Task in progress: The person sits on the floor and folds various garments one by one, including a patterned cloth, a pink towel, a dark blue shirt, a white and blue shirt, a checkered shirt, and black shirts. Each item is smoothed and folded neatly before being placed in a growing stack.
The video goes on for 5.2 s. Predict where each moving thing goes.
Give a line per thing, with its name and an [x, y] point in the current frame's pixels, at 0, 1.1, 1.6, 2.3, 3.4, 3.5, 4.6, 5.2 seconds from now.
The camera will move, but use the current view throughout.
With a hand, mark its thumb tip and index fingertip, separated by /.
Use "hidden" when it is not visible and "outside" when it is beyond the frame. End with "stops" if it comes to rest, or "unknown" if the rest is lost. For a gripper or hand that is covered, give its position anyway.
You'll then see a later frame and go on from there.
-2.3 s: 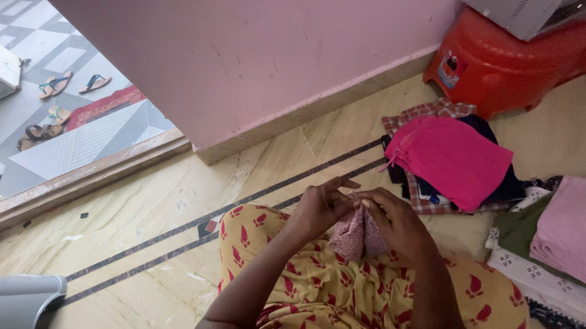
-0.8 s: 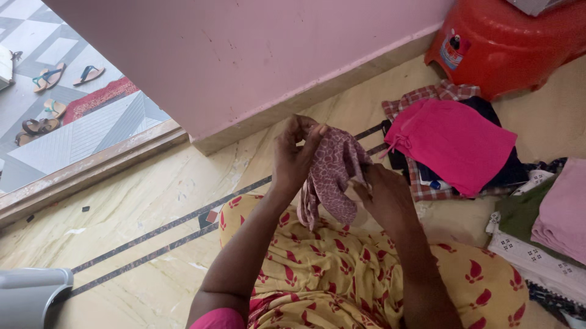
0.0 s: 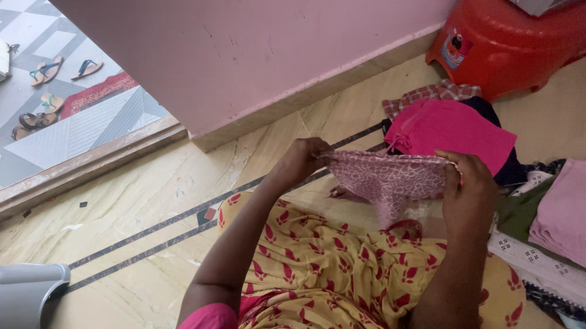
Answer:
mauve leopard-print cloth: [386, 181] [333, 173] [358, 164] [346, 201] [339, 167] [337, 166] [321, 177] [325, 175]
left hand: [328, 162]/[330, 154] [335, 127]/[332, 116] [349, 139]/[354, 127] [356, 135]/[359, 125] [299, 157]/[324, 147] [294, 155]/[322, 144] [311, 163]/[331, 158] [301, 166]/[320, 161]
right hand: [449, 164]/[444, 152] [349, 227]/[334, 221] [339, 189]/[339, 180] [354, 203]/[366, 206] [384, 158]/[389, 147] [386, 157]/[390, 150] [341, 173]/[347, 147] [338, 180]/[343, 164]

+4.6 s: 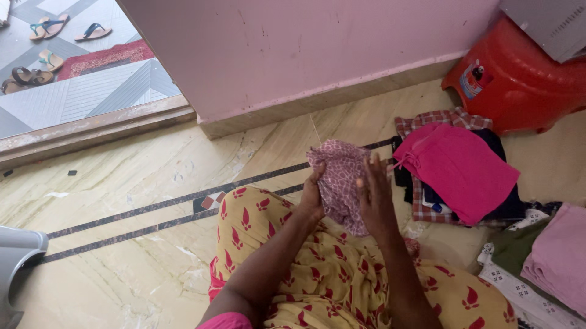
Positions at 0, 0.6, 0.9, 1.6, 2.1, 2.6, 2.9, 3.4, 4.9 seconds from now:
mauve leopard-print cloth: [341, 181] [344, 180] [435, 199] outside outside [585, 291] stops
left hand: [324, 166]/[344, 164] [314, 166]/[332, 165] [324, 180]/[332, 177] [330, 187]/[338, 188] [338, 199]/[340, 197] [338, 206]/[339, 205] [337, 205]/[338, 204] [344, 247]/[335, 244] [348, 270]/[341, 262]
right hand: [356, 181]/[366, 156] [351, 187]/[354, 172] [431, 195]/[450, 186] [573, 306]/outside [546, 286]/[573, 289] [480, 208]/[490, 221] [473, 200]/[473, 209] [464, 195]/[485, 196] [376, 244]/[379, 234]

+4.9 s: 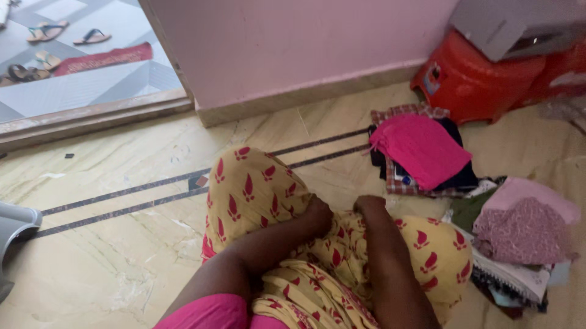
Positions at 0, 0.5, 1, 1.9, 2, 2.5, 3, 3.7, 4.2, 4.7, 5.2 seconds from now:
bright pink drawstring shorts: [421, 148] [421, 148] [422, 143] [405, 148] [401, 148] [336, 125] [316, 154] [323, 143] [341, 144] [345, 152] [337, 161]
left hand: [328, 226]/[321, 222] [314, 219]/[307, 219] [347, 215]/[341, 213] [350, 231]/[344, 228] [351, 229]/[343, 229] [338, 158]/[326, 143] [312, 184]/[307, 185] [312, 157]/[306, 161] [285, 172]/[261, 162] [260, 145]/[255, 138] [296, 168]/[284, 159]
right hand: [352, 209]/[354, 202] [380, 171]/[389, 162] [429, 158]/[446, 161] [403, 159]/[410, 154] [398, 160]/[403, 152] [355, 110]/[361, 94] [362, 171]/[366, 167] [305, 166]/[322, 143] [397, 135]/[399, 128] [408, 152]/[413, 153] [343, 174]/[350, 169]

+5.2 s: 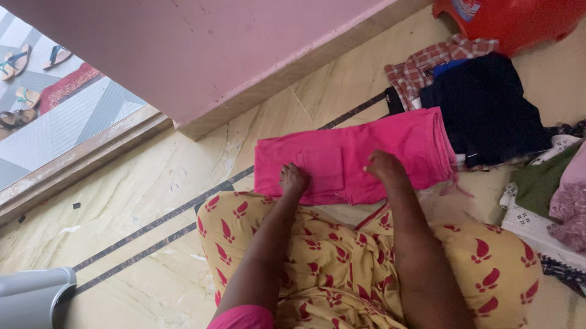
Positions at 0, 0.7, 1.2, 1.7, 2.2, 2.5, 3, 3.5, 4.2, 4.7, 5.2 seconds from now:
left hand: [308, 175]/[293, 168] [322, 164]/[317, 157] [327, 162]/[320, 149] [318, 200]/[306, 164] [319, 191]/[310, 162] [323, 195]/[309, 163] [327, 188]/[310, 163] [319, 190]/[309, 160] [327, 191]/[316, 161] [332, 179]/[317, 162] [328, 188]/[320, 161]
right hand: [364, 171]/[371, 160] [360, 173]/[369, 164] [361, 156]/[364, 147] [375, 164]/[388, 147] [372, 160]/[375, 151] [388, 154]/[398, 144] [321, 188]/[319, 166] [382, 151]/[401, 133] [374, 166]/[399, 152] [328, 176]/[329, 157] [373, 140]/[380, 118]

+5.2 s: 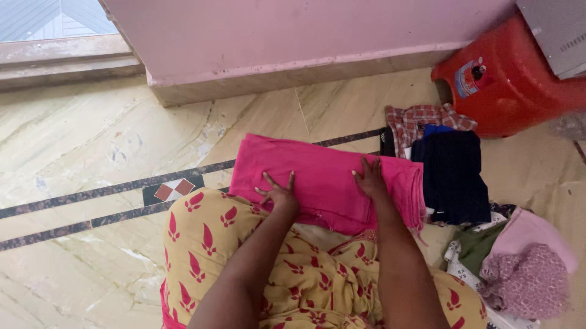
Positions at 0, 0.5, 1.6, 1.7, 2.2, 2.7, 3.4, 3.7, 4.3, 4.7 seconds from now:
bright pink drawstring shorts: [328, 183] [329, 187] [280, 189] [280, 184] [282, 178] [303, 188] [355, 251] [361, 286] [372, 220] [345, 188]
left hand: [291, 200]/[291, 170] [290, 200]/[292, 168] [228, 141]/[224, 138] [230, 143]/[224, 138] [247, 169]/[225, 159] [261, 163]/[253, 156] [343, 253]/[367, 224] [354, 240]/[374, 231] [327, 147]/[338, 133] [277, 125]/[285, 113]
right hand: [349, 168]/[362, 150] [400, 198]/[438, 189] [270, 164]/[282, 158] [258, 171]/[274, 160] [307, 198]/[332, 193] [325, 193]/[321, 189] [358, 203]/[345, 203] [356, 248]/[357, 217] [392, 198]/[402, 181] [301, 203]/[300, 196]

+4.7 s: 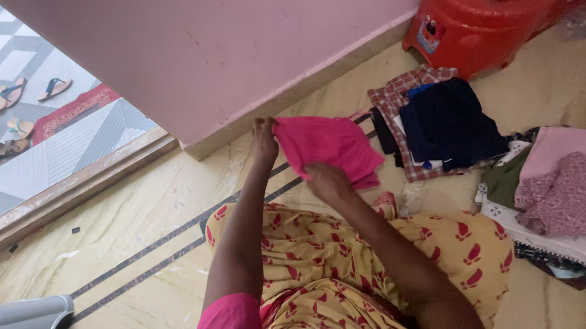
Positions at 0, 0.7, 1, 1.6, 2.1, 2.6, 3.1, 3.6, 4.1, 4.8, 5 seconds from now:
bright pink drawstring shorts: [328, 150] [316, 160] [316, 160] [321, 171] [321, 171] [321, 171] [321, 171] [321, 171] [318, 165] [328, 168] [326, 163]
left hand: [275, 132]/[276, 120] [303, 189]/[297, 168] [300, 188]/[298, 165] [288, 189]/[279, 182] [283, 202]/[260, 202] [270, 222]/[240, 238] [248, 227]/[233, 232] [321, 177]/[315, 174] [317, 171]/[311, 151] [299, 172]/[293, 161] [324, 154]/[317, 139]
right hand: [309, 181]/[308, 176] [323, 177]/[334, 157] [316, 176]/[321, 157] [347, 214]/[348, 193] [371, 211]/[370, 207] [407, 160]/[409, 158] [368, 218]/[369, 216] [360, 236]/[360, 231] [317, 171]/[321, 154] [354, 183]/[362, 166] [319, 173]/[323, 153]

